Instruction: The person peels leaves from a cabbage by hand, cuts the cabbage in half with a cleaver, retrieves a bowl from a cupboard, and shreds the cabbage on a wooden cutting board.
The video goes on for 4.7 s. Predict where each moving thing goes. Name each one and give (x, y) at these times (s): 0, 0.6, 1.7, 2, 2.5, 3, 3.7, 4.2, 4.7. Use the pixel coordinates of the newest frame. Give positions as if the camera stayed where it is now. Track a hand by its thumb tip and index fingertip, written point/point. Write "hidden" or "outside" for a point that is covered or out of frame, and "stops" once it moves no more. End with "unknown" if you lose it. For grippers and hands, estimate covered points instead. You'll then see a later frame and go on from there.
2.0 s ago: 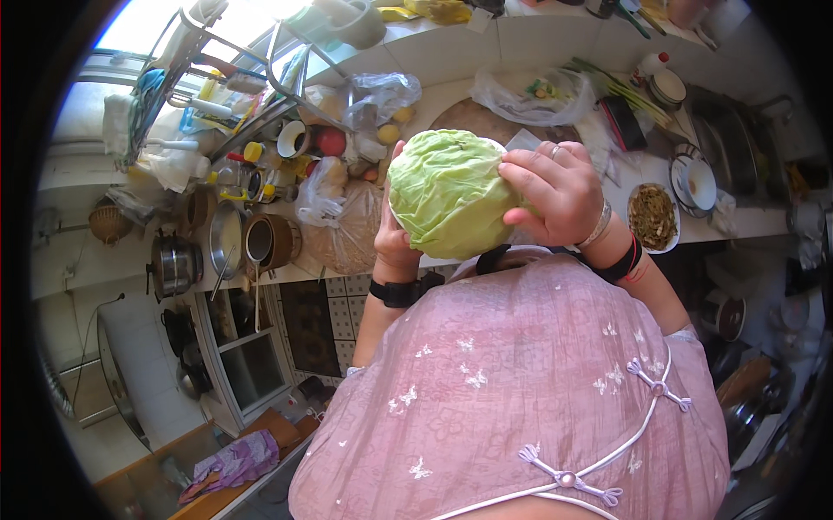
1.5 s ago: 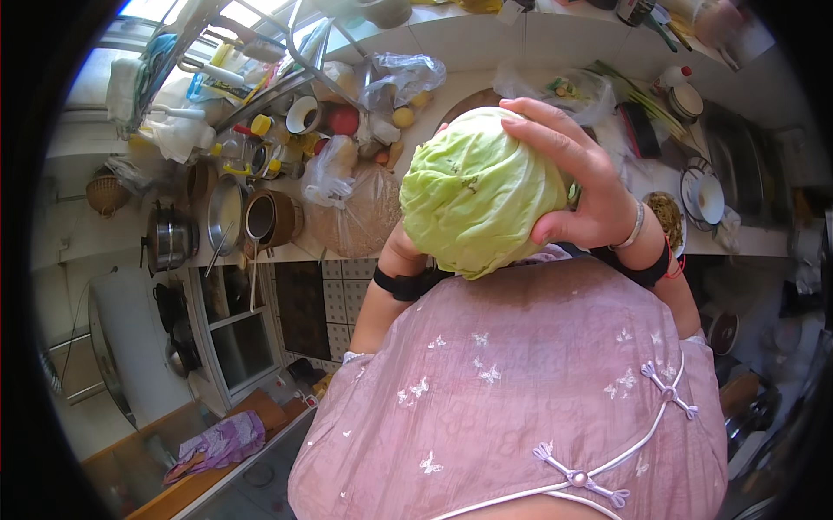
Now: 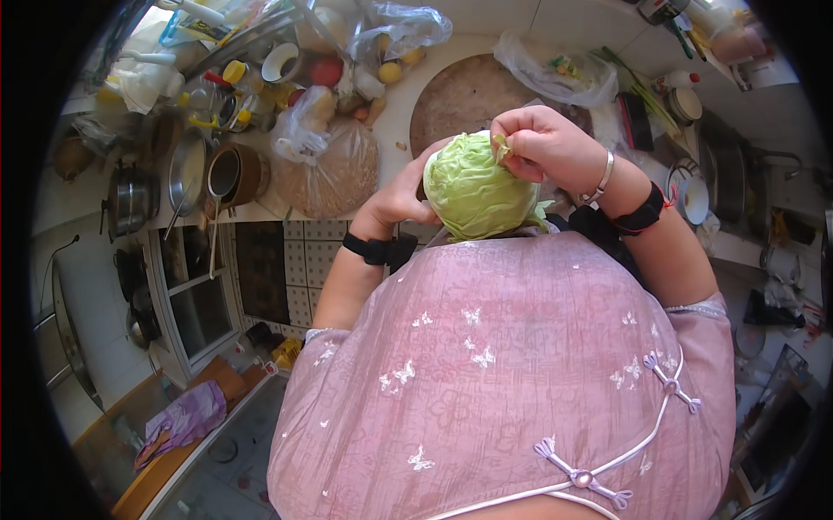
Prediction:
green cabbage: (480, 186) (480, 192) (488, 193) (490, 196) (491, 195) (488, 196) (490, 202) (488, 200) (477, 202)
small cabbage scrap: hidden hidden hidden hidden hidden hidden (527, 172) (573, 135) hidden
right hand: (505, 145)/(506, 161) (522, 182)/(511, 168) (529, 187)/(523, 176) (530, 174)/(525, 164) (531, 178)/(525, 170) (527, 183)/(526, 175) (533, 172)/(528, 169) (580, 134)/(569, 130) (600, 48)/(590, 39)

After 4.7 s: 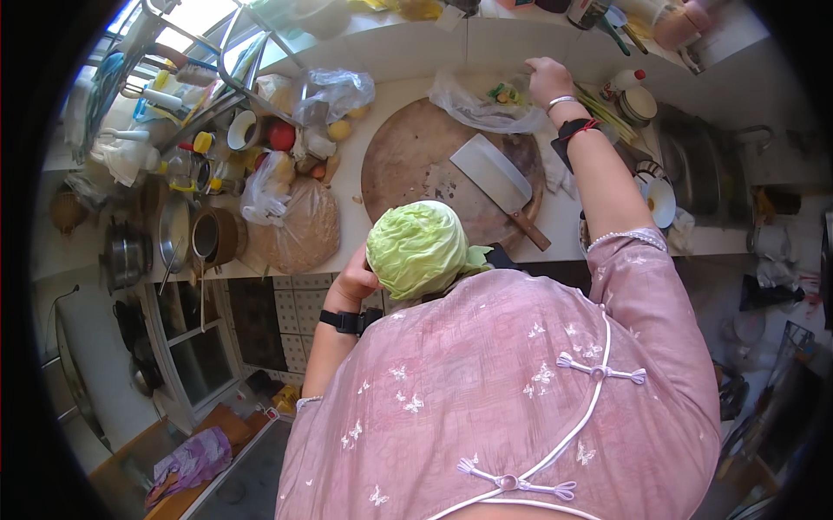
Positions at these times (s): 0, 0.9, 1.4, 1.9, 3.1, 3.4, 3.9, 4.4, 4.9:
green cabbage: (418, 248) (402, 215) (405, 209) (390, 195) (393, 205) (396, 212) (415, 215) (422, 183) (394, 196)
large outer cabbage leaf: hidden hidden hidden hidden (408, 123) (416, 143) (439, 139) (458, 163) (496, 157)
left hand: (381, 282)/(406, 223) (367, 244)/(399, 213) (363, 229)/(397, 199) (354, 209)/(389, 185) (352, 230)/(381, 189) (351, 232)/(381, 192) (368, 228)/(400, 192) (432, 191)/(387, 161) (385, 212)/(374, 176)
right hand: (533, 69)/(523, 61) (425, 240)/(410, 171) (442, 205)/(423, 176) (415, 233)/(387, 194) (428, 157)/(432, 146) (431, 185)/(429, 183) (449, 183)/(444, 175) (463, 165)/(466, 161) (505, 157)/(503, 150)

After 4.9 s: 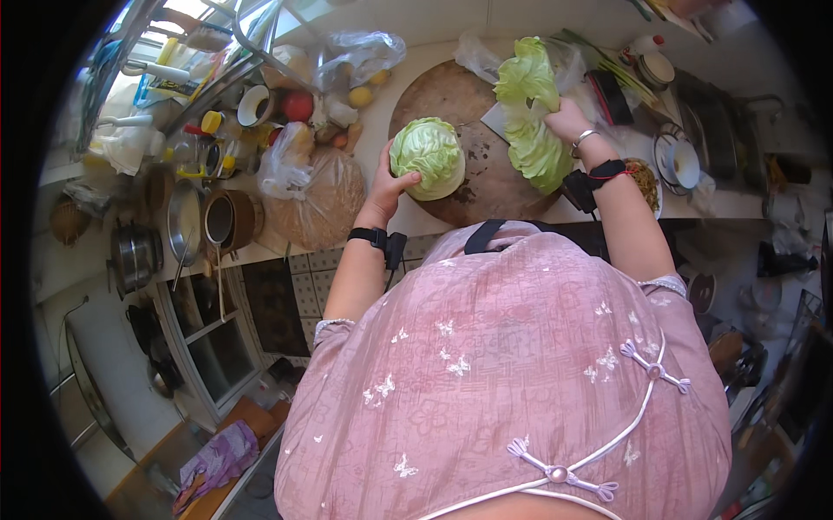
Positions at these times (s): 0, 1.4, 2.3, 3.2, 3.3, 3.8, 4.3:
green cabbage: (427, 157) (452, 143) (459, 142) (463, 146) (460, 147) (454, 144) (428, 173)
large outer cabbage leaf: (531, 114) (754, 147) hidden hidden hidden hidden hidden
cleaver with wooden handle: (496, 121) (496, 121) (459, 112) (465, 130) (465, 134) (464, 122) (519, 101)
left hand: (421, 174)/(403, 139) (459, 162)/(457, 121) (447, 164)/(442, 145) (471, 97)/(468, 75) (462, 106)/(458, 86) (429, 90)/(406, 75) (421, 162)/(404, 160)
right hand: (538, 114)/(535, 108) (686, 192)/(688, 186) (564, 181)/(567, 204) (512, 170)/(534, 195) (506, 173)/(525, 194) (498, 158)/(507, 179) (574, 151)/(571, 188)

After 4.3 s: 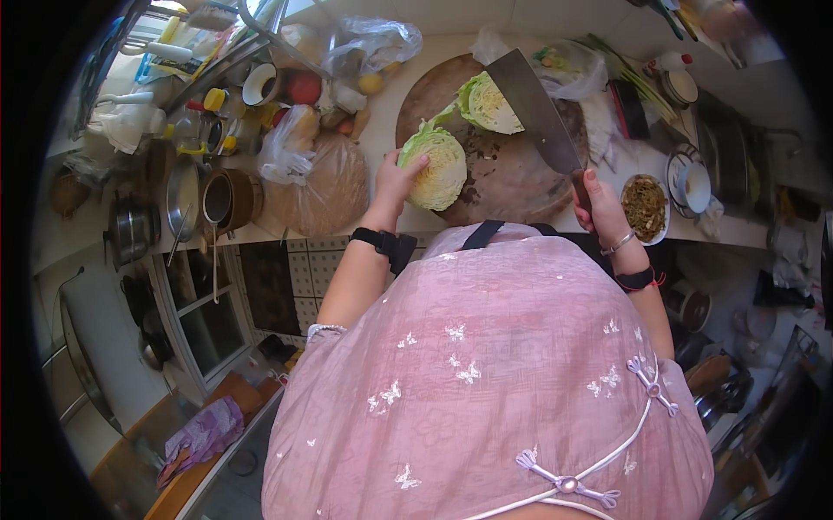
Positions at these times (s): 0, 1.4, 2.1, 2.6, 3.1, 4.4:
green cabbage: (433, 168) (413, 185) (431, 110) (409, 111) stops
cleaver with wooden handle: (539, 117) (487, 155) (578, 180) (578, 154) (578, 107) (566, 130)
left hand: (427, 157)/(411, 152) (393, 169)/(399, 163) (425, 102)/(393, 90) (367, 130)/(364, 131) (392, 206)/(386, 200) (447, 254)/(449, 243)
right hand: (588, 166)/(579, 203) (531, 186)/(541, 206) (603, 224)/(598, 238) (588, 211)/(600, 210) (583, 160)/(593, 155) (572, 333)/(575, 324)

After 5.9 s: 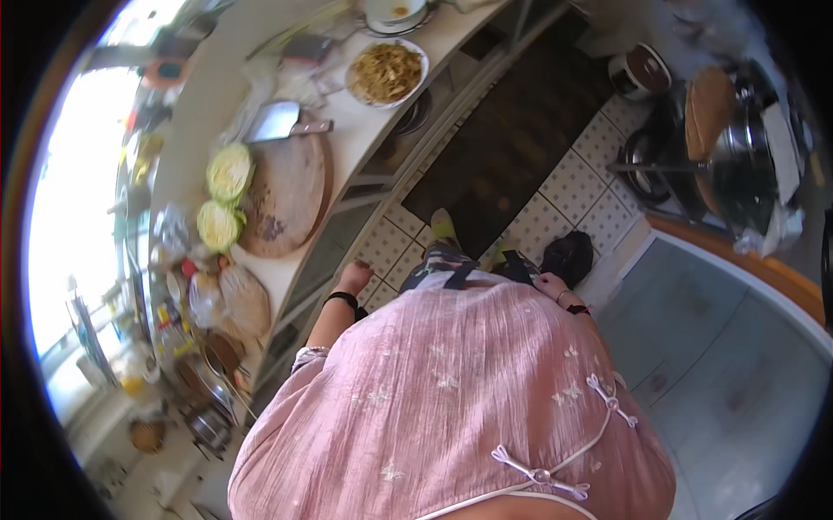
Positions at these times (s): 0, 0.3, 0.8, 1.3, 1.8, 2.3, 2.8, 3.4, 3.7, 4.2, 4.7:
steel bowl: hidden hidden hidden (407, 108) (469, 140) (483, 198) (485, 187) (491, 174) (484, 175) (489, 183) (546, 185)
steel bowl: hidden hidden hidden hidden (415, 106) (415, 106) (397, 106) (419, 126) (487, 151) (497, 158) (536, 166)
left hand: (376, 270)/(373, 266) (420, 176)/(418, 170) (411, 126)/(398, 116) (410, 131)/(408, 132) (451, 174)/(457, 170) (455, 199)/(462, 190) (387, 125)/(391, 129) (398, 150)/(391, 145) (448, 169)/(447, 164) (422, 137)/(417, 136) (415, 120)/(404, 116)
right hand: (533, 284)/(540, 277) (498, 296)/(523, 283) (508, 312)/(530, 292) (507, 308)/(527, 283) (502, 287)/(518, 267) (499, 220)/(500, 216) (499, 210)/(500, 207) (502, 196)/(500, 197) (501, 195)/(508, 194) (502, 202)/(503, 202) (530, 205)/(531, 206)

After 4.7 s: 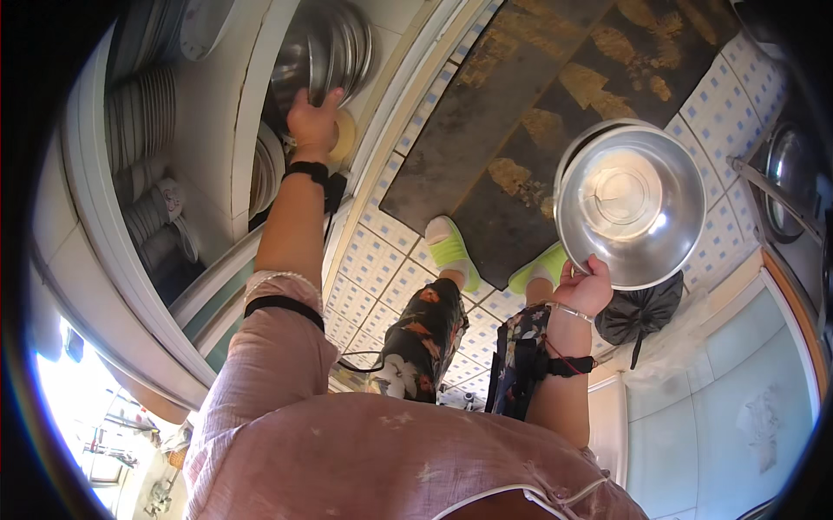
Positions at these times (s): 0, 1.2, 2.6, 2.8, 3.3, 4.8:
steel bowl: (631, 207) (603, 282) hidden hidden hidden hidden
steel bowl: (303, 62) (341, 420) (338, 504) outside outside (557, 483)
left hand: (331, 92)/(311, 90) (344, 412)/(350, 410) (408, 475)/(412, 469) outside/(462, 518) (561, 502)/(555, 503) (578, 454)/(577, 449)
right hand: (592, 255)/(594, 252) (586, 335)/(588, 329) unknown

